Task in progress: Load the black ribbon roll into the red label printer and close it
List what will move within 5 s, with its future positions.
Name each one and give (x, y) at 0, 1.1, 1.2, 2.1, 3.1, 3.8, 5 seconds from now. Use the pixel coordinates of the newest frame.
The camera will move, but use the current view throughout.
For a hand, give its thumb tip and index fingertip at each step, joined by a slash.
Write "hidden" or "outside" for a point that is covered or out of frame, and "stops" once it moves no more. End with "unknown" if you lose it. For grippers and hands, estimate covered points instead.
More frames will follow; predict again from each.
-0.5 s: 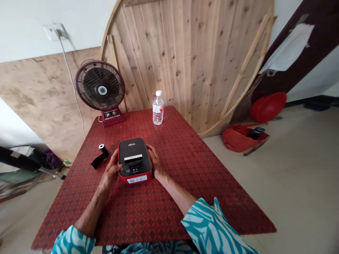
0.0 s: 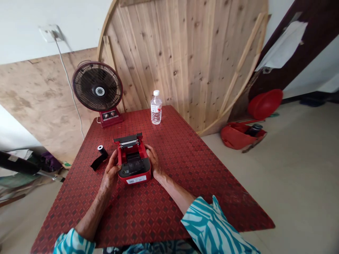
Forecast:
black ribbon roll with white core: (133, 157) (132, 151) (132, 153) (114, 144) stops
black ribbon roll with white core: (103, 152) (103, 152) (103, 152) (103, 152) (129, 153) (134, 158) hidden
left hand: (121, 165)/(118, 149) (128, 156)/(138, 153) (128, 155)/(135, 150) unknown

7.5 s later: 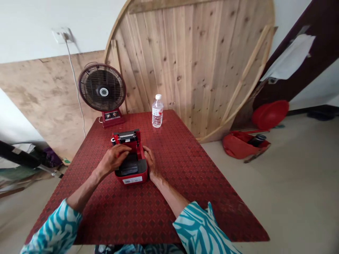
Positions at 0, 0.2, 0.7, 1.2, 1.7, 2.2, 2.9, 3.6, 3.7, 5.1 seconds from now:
black ribbon roll with white core: (114, 143) (114, 143) (114, 143) (114, 143) (114, 144) (110, 147) (129, 154) (131, 158) (131, 158) hidden
black ribbon roll with white core: (130, 157) (130, 157) (121, 147) (104, 147) stops
left hand: (128, 152)/(132, 150) (131, 155)/(134, 156) (119, 150)/(123, 140) (106, 146)/(105, 144) (113, 143)/(115, 140) (110, 147)/(110, 140) (133, 155)/(135, 154) (128, 168)/(131, 166) (128, 168)/(131, 167) (119, 154)/(117, 146)

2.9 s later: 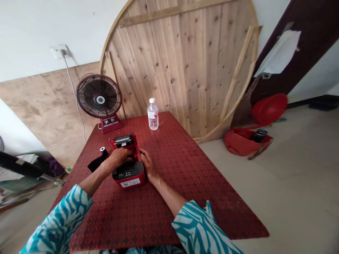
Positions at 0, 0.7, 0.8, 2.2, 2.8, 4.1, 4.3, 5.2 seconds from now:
black ribbon roll with white core: (126, 158) (126, 161) (127, 161) hidden hidden (127, 161) (128, 160) (102, 140)
left hand: (131, 159)/(132, 158) (125, 171)/(127, 169) (124, 171)/(128, 170) (116, 158)/(114, 151) (115, 165)/(116, 153) (116, 166)/(118, 154) (127, 158)/(131, 157) (99, 139)/(97, 135)

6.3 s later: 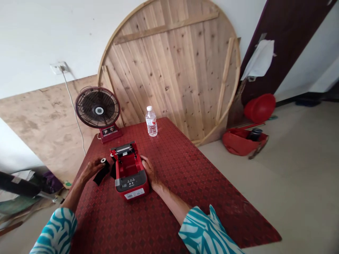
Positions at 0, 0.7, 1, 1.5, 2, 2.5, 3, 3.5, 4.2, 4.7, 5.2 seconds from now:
black ribbon roll with white core: (105, 164) (130, 161) (131, 163) (124, 162) (129, 167) (130, 170) stops
left hand: (106, 164)/(105, 162) (129, 166)/(134, 163) (135, 168)/(135, 165) (128, 166)/(130, 159) (129, 169)/(135, 164) (128, 171)/(130, 167) (128, 176)/(131, 176) (133, 185)/(135, 185) (132, 191)/(136, 185) (117, 169)/(113, 161) (116, 174)/(117, 164)
right hand: (143, 161)/(139, 156) (143, 160)/(138, 156) (143, 160)/(138, 156) (142, 160)/(139, 155) (143, 160)/(139, 156) (142, 161)/(138, 156) (142, 161)/(138, 156) (143, 161)/(139, 156) (139, 153)/(136, 157) (140, 159)/(138, 154) (142, 160)/(139, 154)

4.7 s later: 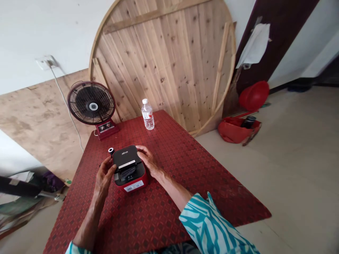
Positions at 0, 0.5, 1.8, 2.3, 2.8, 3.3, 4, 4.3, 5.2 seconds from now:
black ribbon roll with white core: (111, 152) (111, 152) (111, 152) (111, 152) (111, 152) (111, 152) (111, 152) (111, 153) (130, 161)
black ribbon roll with white core: (129, 164) (129, 164) (129, 164) (129, 164) (127, 161) (116, 152) (100, 166) stops
left hand: (115, 164)/(111, 157) (115, 169)/(115, 159) (118, 172)/(118, 159) (117, 169)/(116, 157) (132, 160)/(135, 161) (116, 156)/(116, 146) (102, 159)/(101, 156) (113, 154)/(113, 152) (128, 164)/(131, 158)

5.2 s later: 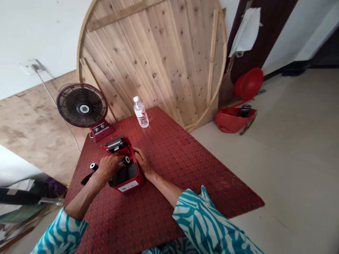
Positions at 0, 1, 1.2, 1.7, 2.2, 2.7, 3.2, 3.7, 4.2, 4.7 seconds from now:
left hand: (122, 165)/(126, 159) (122, 176)/(125, 173) (123, 184)/(126, 179) (124, 188)/(127, 179) (108, 165)/(107, 157) (110, 167)/(110, 158) (111, 174)/(111, 158) (113, 174)/(111, 160) (113, 168)/(113, 158) (127, 164)/(130, 162)
right hand: (135, 153)/(131, 149) (136, 153)/(131, 149) (136, 153)/(132, 148) (128, 141)/(125, 149) (132, 154)/(130, 148) (134, 155)/(131, 149) stops

